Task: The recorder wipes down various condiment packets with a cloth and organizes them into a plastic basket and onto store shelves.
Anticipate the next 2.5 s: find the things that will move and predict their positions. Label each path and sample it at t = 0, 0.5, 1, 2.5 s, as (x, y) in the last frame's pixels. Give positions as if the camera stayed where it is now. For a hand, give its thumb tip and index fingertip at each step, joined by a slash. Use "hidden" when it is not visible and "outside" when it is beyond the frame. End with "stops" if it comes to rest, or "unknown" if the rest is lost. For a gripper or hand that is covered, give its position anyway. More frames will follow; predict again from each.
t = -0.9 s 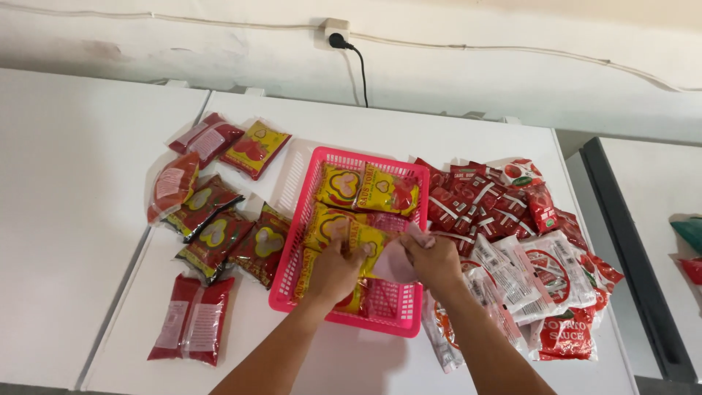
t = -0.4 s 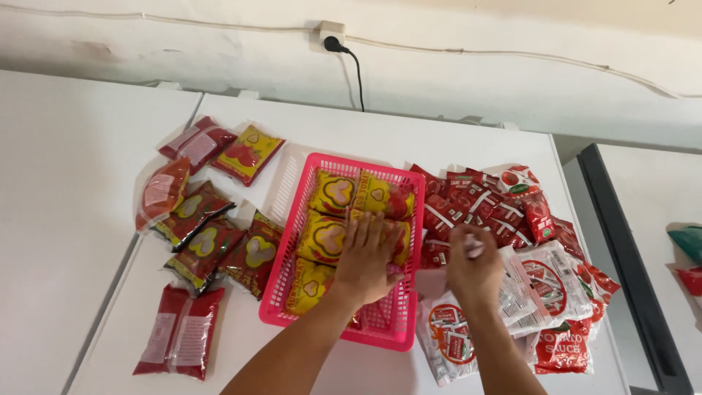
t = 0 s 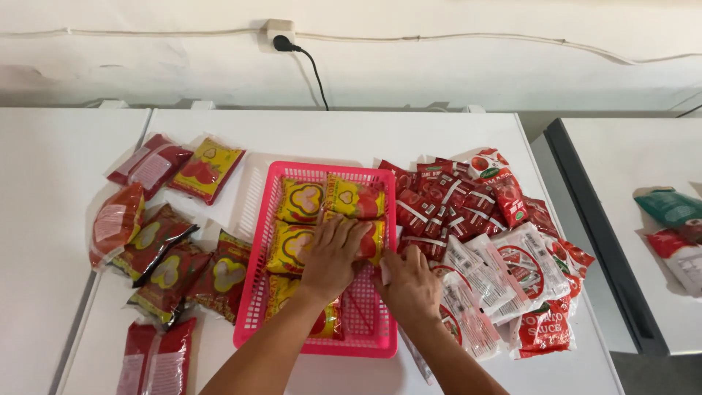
pale pink cloth: (385, 273) (382, 273) (322, 280) (276, 299)
yellow and red tomato sauce packet: (206, 169) (206, 169) (206, 169) (214, 213)
left hand: (357, 257)/(366, 222) (374, 278)/(375, 220) (294, 267)/(291, 247) (238, 231)/(226, 235)
right hand: (377, 275)/(386, 251) (377, 276)/(382, 261) (314, 293)/(307, 274) (274, 258)/(261, 267)

